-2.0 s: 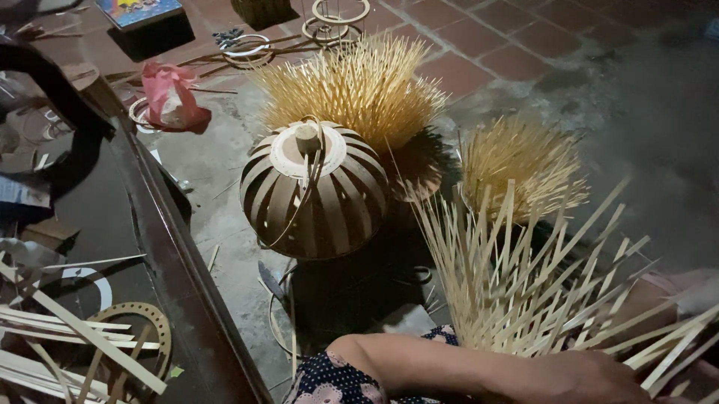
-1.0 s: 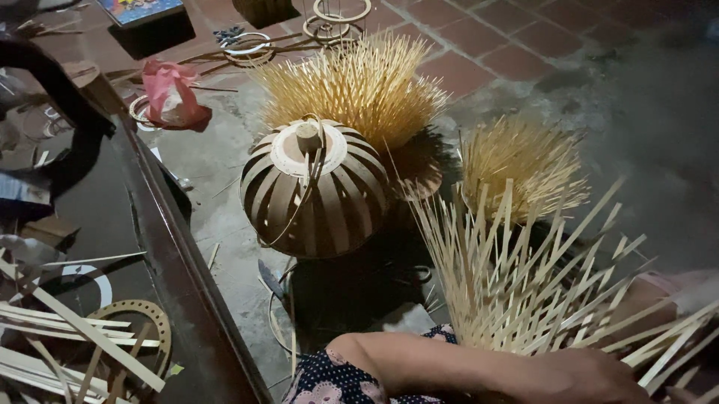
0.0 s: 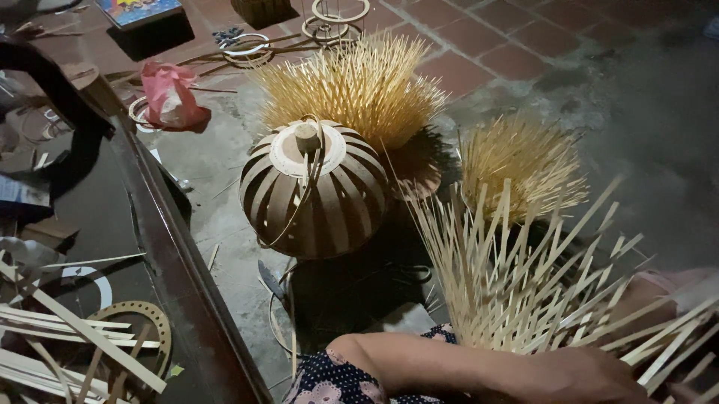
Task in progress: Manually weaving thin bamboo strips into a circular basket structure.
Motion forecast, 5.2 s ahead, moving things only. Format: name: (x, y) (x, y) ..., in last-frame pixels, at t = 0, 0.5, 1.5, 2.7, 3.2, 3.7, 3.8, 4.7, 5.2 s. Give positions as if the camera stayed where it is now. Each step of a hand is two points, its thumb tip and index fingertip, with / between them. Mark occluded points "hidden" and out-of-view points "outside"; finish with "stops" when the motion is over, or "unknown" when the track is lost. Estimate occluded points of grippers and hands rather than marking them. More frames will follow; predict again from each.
partly woven bamboo basket with long loose strips: (539, 331) (536, 325) (538, 326) (539, 313) (537, 323) (551, 349) (556, 344) (579, 360) (569, 374)
left hand: outside outside outside (630, 396)/(642, 379) (617, 402)/(645, 389) outside outside (576, 395)/outside (591, 384)/(605, 379)

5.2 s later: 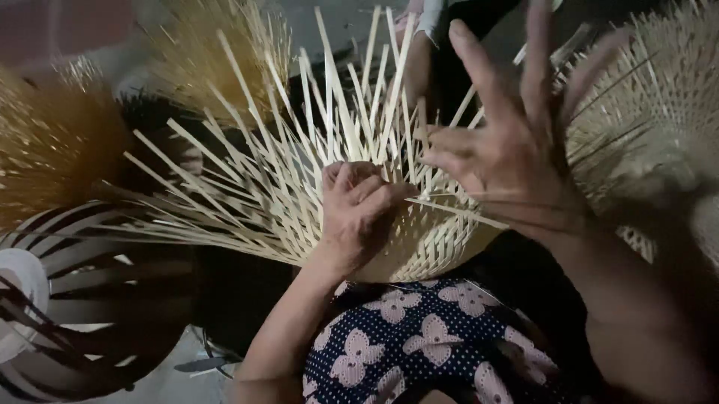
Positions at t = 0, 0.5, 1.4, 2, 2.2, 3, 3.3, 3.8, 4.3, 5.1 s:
partly woven bamboo basket with long loose strips: (393, 208) (387, 202) (398, 207) (392, 204) (389, 202) (402, 200) stops
left hand: (417, 192)/(411, 187) (438, 216)/(438, 203) (411, 206)/(406, 196) (374, 177)/(359, 140) (374, 185)/(373, 161) (399, 214)/(382, 204) (408, 214)/(401, 195) (414, 208)/(420, 201) (420, 213)/(436, 204) (416, 206)/(412, 213)
right hand: (426, 153)/(430, 109) (417, 170)/(427, 150) (430, 168)/(444, 156) (437, 158)/(451, 154) (441, 158)/(452, 155) (445, 158)/(454, 160) (448, 150)/(456, 139) (446, 167)/(441, 151) (434, 174)/(469, 135) (441, 164)/(454, 130)

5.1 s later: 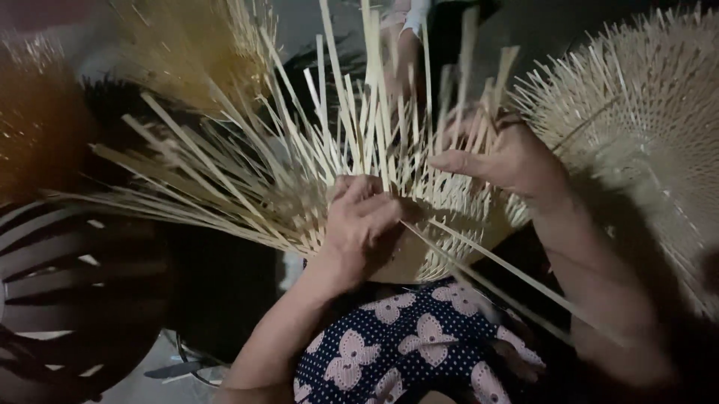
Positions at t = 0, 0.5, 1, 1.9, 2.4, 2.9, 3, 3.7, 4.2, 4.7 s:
left hand: (408, 212)/(405, 219) (412, 214)/(418, 211) (413, 205)/(410, 200) (424, 209)/(419, 208) (425, 215)/(428, 208) (411, 204)/(403, 204) (407, 210)/(401, 209) (434, 220)/(431, 214) (419, 201)/(409, 185) (371, 188)/(367, 151)
right hand: (436, 170)/(448, 138) (422, 181)/(428, 131) (432, 158)/(458, 156) (433, 159)/(435, 120) (425, 172)/(441, 122) (430, 169)/(445, 147) (425, 161)/(455, 142) (412, 170)/(435, 149) (425, 194)/(432, 175) (455, 150)/(474, 131)

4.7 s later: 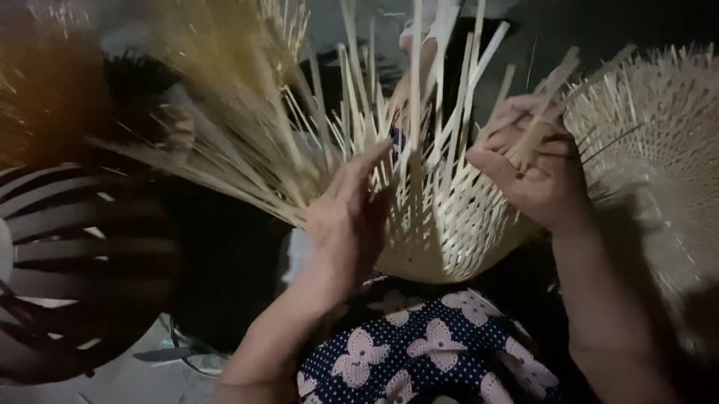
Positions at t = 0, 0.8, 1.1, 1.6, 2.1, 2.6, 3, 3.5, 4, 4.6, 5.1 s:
partly woven bamboo basket with long loose strips: (416, 202) (406, 208) (405, 209) (414, 211) (420, 216) (417, 212) (417, 212) (425, 202) (425, 210) (425, 205) (433, 200)
left hand: (389, 187)/(390, 149) (401, 173)/(404, 131) (393, 191)/(390, 182) (408, 194)/(410, 165) (428, 207)/(430, 202) (438, 209)/(440, 204) (426, 191)/(413, 194) (409, 203)/(416, 175) (409, 177)/(409, 141) (405, 189)/(401, 160) (423, 248)/(414, 204)
right hand: (473, 156)/(493, 138) (466, 164)/(487, 161) (468, 164)/(484, 161) (465, 163)/(484, 154) (459, 165)/(467, 147) (439, 184)/(445, 153) (447, 186)/(465, 162) (475, 154)/(488, 144) (514, 170)/(508, 147) (498, 166)/(507, 131) (500, 150)/(511, 124)

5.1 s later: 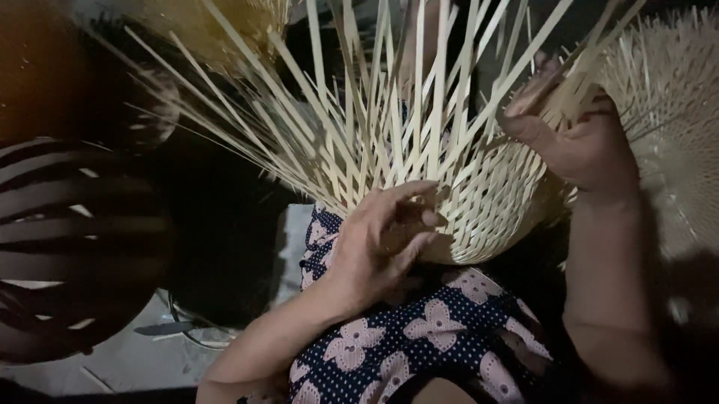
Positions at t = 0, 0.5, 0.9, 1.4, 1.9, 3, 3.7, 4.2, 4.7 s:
left hand: (427, 230)/(419, 184) (430, 250)/(417, 176) (423, 190)/(433, 160) (443, 197)/(447, 188) (442, 206)/(455, 193) (440, 179)/(433, 175) (408, 155)/(404, 109) (413, 169)/(396, 129) (417, 151)/(409, 122)
right hand: (512, 126)/(526, 97) (513, 128)/(525, 114) (503, 139)/(513, 119) (472, 144)/(464, 112) (455, 149)/(484, 103) (460, 158)/(468, 136) (489, 138)/(495, 130) (483, 142)/(492, 138) (483, 137)/(497, 131)

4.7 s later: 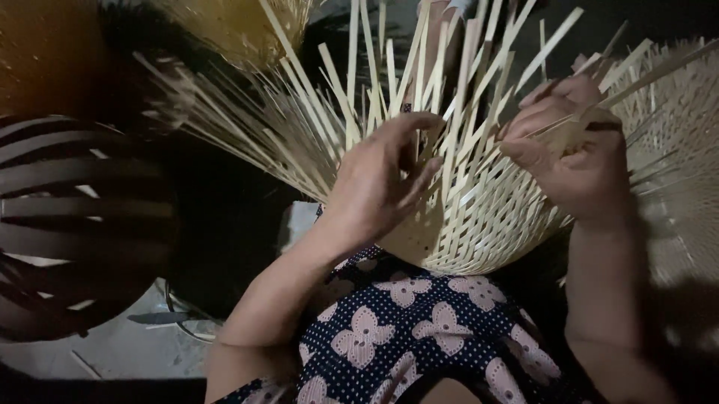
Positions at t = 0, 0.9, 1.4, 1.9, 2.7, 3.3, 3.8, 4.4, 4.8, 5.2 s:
partly woven bamboo basket with long loose strips: (444, 191) (447, 189) (445, 192) (447, 195) (462, 192) (461, 199) (459, 196) (469, 185) (460, 192) (458, 191)
left hand: (435, 154)/(429, 126) (437, 173)/(433, 156) (445, 172)/(442, 147) (437, 181)/(425, 165) (462, 196)/(467, 184) (464, 183)/(463, 175) (455, 178)/(459, 166) (431, 158)/(435, 129) (428, 157)/(443, 103) (430, 143)/(445, 104)
right hand: (503, 145)/(517, 139) (499, 151)/(512, 134) (489, 151)/(504, 147) (486, 151)/(501, 141) (485, 137)/(505, 95) (486, 166)/(489, 139) (488, 133)/(511, 124) (532, 150)/(525, 128) (530, 152)/(524, 129) (525, 151)/(530, 125)

